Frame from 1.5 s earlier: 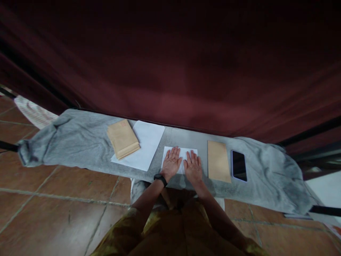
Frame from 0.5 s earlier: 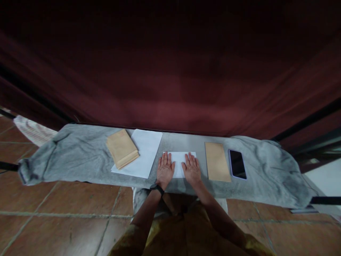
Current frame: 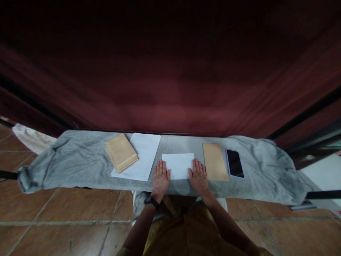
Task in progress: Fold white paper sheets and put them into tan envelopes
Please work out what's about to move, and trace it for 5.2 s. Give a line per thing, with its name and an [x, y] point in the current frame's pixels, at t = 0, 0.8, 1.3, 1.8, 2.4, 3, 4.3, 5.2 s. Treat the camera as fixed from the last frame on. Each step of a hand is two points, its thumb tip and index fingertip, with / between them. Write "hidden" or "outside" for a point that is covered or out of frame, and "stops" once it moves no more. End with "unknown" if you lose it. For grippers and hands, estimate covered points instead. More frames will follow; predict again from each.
left hand: [168, 171]/[164, 161] [173, 185]/[169, 173] [191, 172]/[189, 161] [175, 164]/[172, 156] [169, 165]/[166, 156] [170, 166]/[167, 158] [195, 172]/[197, 166] [174, 179]/[176, 170]
right hand: [191, 170]/[194, 161] [189, 186]/[192, 173] [191, 185]/[192, 173] [184, 175]/[185, 165] [189, 161]/[192, 154] [195, 168]/[195, 165] [188, 189]/[181, 184] [187, 184]/[179, 178]

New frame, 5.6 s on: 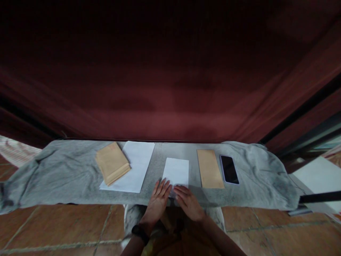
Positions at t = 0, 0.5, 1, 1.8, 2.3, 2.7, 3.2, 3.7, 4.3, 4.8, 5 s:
left hand: [164, 196]/[173, 186] [164, 196]/[170, 185] [167, 197]/[171, 185] [188, 193]/[187, 181] [170, 189]/[165, 177] [186, 186]/[186, 175] [177, 169]/[177, 160] [178, 200]/[180, 187] [177, 201]/[178, 187] [188, 183]/[189, 174] [187, 175]/[188, 167]
right hand: [177, 197]/[171, 190] [179, 167]/[181, 159] [173, 189]/[174, 177] [190, 193]/[187, 181] [187, 194]/[188, 180] [187, 194]/[187, 182] [186, 193]/[188, 180] [187, 184]/[186, 175] [186, 175]/[186, 166] [184, 201]/[184, 190] [185, 200]/[183, 188]

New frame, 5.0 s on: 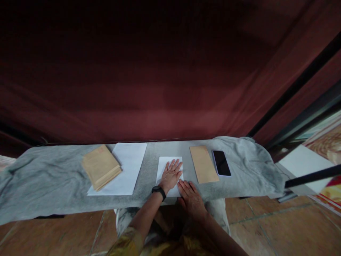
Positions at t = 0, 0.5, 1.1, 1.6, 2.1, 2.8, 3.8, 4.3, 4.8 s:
left hand: [181, 172]/[182, 164] [166, 178]/[164, 167] [169, 198]/[171, 187] [164, 199]/[173, 190] [164, 199]/[173, 189] [166, 196]/[170, 186] [159, 182]/[162, 180] [161, 179]/[162, 181] [160, 195]/[167, 190]
right hand: [180, 198]/[177, 185] [181, 197]/[177, 185] [180, 186]/[177, 176] [186, 190]/[180, 180] [187, 191]/[180, 183] [185, 190]/[178, 186] unknown

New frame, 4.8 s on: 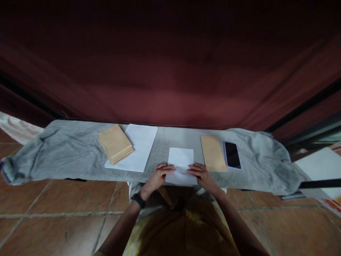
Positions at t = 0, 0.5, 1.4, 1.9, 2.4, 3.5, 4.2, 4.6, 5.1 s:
folded white paper sheet: [181, 166] [181, 158] stops
left hand: [168, 176]/[175, 172] [170, 161]/[170, 165] [171, 156]/[169, 157] [172, 156]/[171, 155] [180, 159]/[176, 150] [186, 163]/[186, 154] [185, 154]/[186, 146] [171, 159]/[169, 151] [170, 159]/[171, 156]
right hand: [196, 177]/[187, 173] [194, 162]/[192, 165] [189, 159]/[189, 153] [185, 163]/[185, 153] [187, 161]/[189, 153] [189, 176]/[188, 166] [188, 175]/[188, 166] [188, 176]/[188, 165] [185, 169]/[184, 161]

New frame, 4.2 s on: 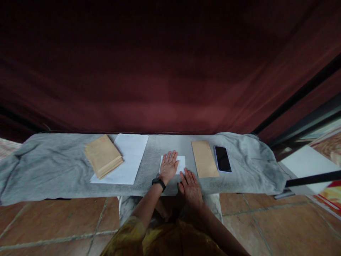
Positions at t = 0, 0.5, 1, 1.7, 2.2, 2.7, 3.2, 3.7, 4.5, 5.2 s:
left hand: [177, 162]/[177, 154] [163, 168]/[161, 159] [162, 168]/[162, 165] [163, 167]/[162, 165] [159, 162]/[158, 158] unknown
right hand: [181, 184]/[180, 174] [180, 184]/[180, 173] [177, 178]/[176, 169] [180, 172]/[184, 161] [180, 164]/[175, 161] [183, 169]/[185, 163] [183, 173]/[182, 167] [182, 172]/[182, 167] [172, 172]/[175, 162] [178, 173]/[181, 163]

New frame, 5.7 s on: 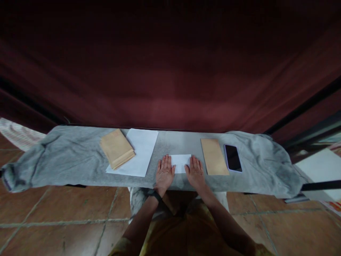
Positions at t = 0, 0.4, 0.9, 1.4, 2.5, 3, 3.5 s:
tan envelope: [117, 146] [117, 146] [117, 146] [115, 145] [158, 168] [167, 173] [172, 172]
left hand: [173, 167]/[170, 157] [172, 168]/[171, 158] [171, 168]/[168, 159] [121, 156]/[122, 154] [175, 186]/[176, 175] [171, 186]/[175, 162] [171, 186]/[173, 162]
right hand: [186, 166]/[190, 158] [175, 167]/[175, 157] [184, 166]/[187, 157] [185, 167]/[186, 157] [175, 173]/[170, 172] [187, 173]/[182, 173] [190, 172]/[186, 168]

